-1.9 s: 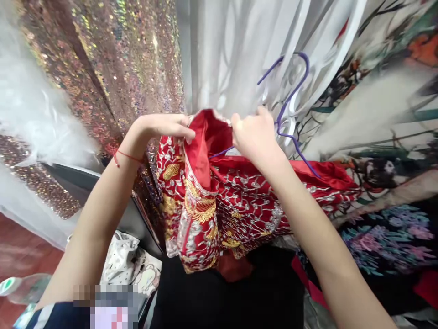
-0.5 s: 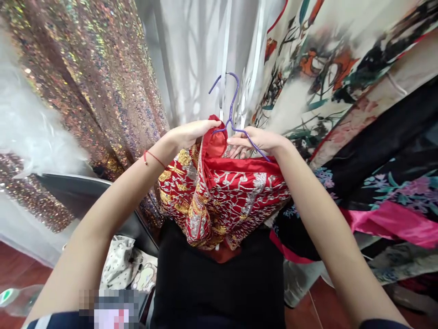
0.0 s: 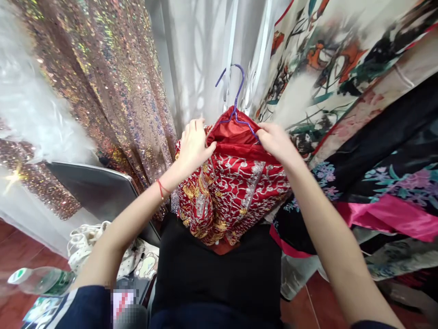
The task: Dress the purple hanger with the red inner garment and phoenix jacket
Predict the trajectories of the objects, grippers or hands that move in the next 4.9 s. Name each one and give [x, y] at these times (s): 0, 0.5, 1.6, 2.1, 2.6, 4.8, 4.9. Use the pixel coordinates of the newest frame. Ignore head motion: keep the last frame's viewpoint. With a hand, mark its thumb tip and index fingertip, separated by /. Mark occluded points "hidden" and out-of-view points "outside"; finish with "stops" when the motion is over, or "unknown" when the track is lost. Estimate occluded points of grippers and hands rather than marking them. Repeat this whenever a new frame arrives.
red and gold embroidered phoenix jacket: [195, 187] [195, 169] [181, 164] [174, 167] [162, 175] [165, 185] [173, 194]
left hand: [215, 143]/[210, 125] [189, 188]/[185, 179] [176, 163]/[167, 168] [154, 138]/[153, 139] unknown

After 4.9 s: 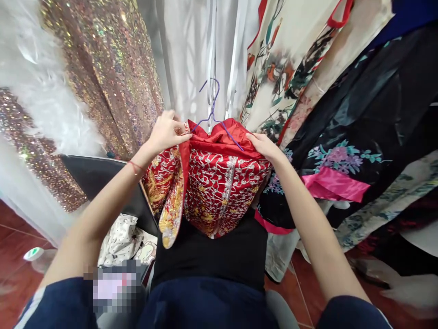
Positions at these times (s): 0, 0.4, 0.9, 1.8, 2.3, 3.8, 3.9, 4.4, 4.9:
red and gold embroidered phoenix jacket: [170, 178] [183, 178] [178, 182] [232, 148] [226, 154] [218, 175] [215, 176] [211, 174] [206, 173]
right hand: [243, 134]/[244, 143] [242, 146]/[242, 147] unknown

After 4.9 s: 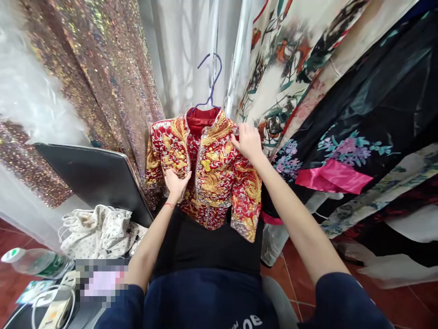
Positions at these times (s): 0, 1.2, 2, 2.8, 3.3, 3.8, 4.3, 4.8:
red and gold embroidered phoenix jacket: [204, 164] [214, 166] [222, 164] [218, 164] [218, 162] [214, 164] [212, 158] [214, 156]
left hand: [190, 172]/[177, 171] [175, 189]/[181, 189] [228, 190]/[226, 191] [217, 195]/[216, 193] [216, 196]/[215, 195] [208, 201]/[208, 201] [200, 199]/[201, 199] [208, 208]/[207, 206]
right hand: [233, 135]/[236, 128] [182, 121]/[186, 123] [195, 118]/[196, 116] [205, 127]/[205, 129] [220, 129]/[219, 132] [222, 158]/[217, 156] [219, 206]/[217, 207] [218, 209]/[216, 209]

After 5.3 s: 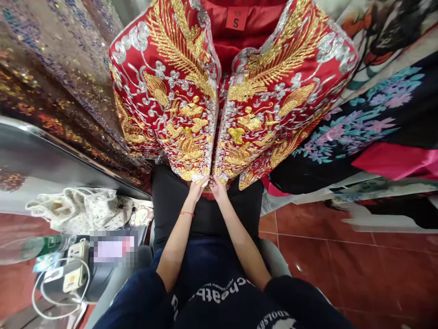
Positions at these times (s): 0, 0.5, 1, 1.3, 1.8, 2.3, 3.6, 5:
left hand: [208, 177]/[205, 173] [206, 173]/[205, 172] [208, 174]/[206, 171] [208, 174]/[205, 170] [208, 175]/[205, 172] [209, 175]/[204, 171] [207, 180]/[204, 187] [208, 182]/[209, 178]

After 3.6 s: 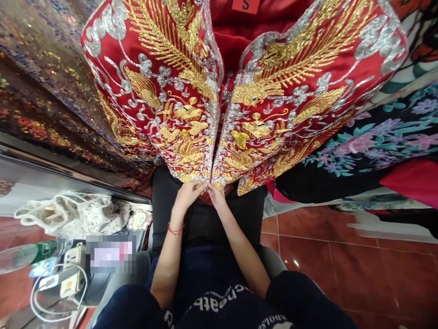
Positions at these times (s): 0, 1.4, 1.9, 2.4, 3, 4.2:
left hand: [207, 186]/[204, 193] [209, 187]/[209, 183] [217, 193]/[210, 181] [212, 190]/[210, 180] [211, 180]/[212, 174] [216, 178]/[212, 186]

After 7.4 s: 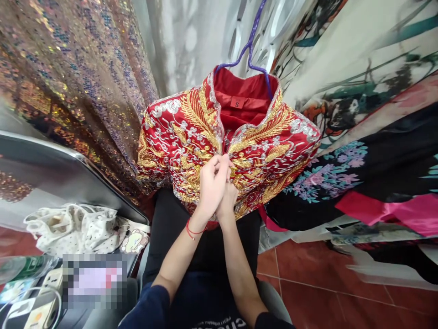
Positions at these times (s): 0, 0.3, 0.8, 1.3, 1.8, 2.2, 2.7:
left hand: [231, 154]/[233, 169] [241, 131]/[244, 150] [228, 138]/[215, 157] [233, 128]/[230, 127] [227, 139]/[225, 138] [222, 121]/[225, 91] [179, 84]/[178, 95]
right hand: [219, 181]/[215, 184] [217, 183]/[216, 181] [214, 178]/[212, 182] [212, 180]/[213, 187] [213, 183]/[211, 191] [233, 173]/[230, 178] [285, 98]/[283, 114]

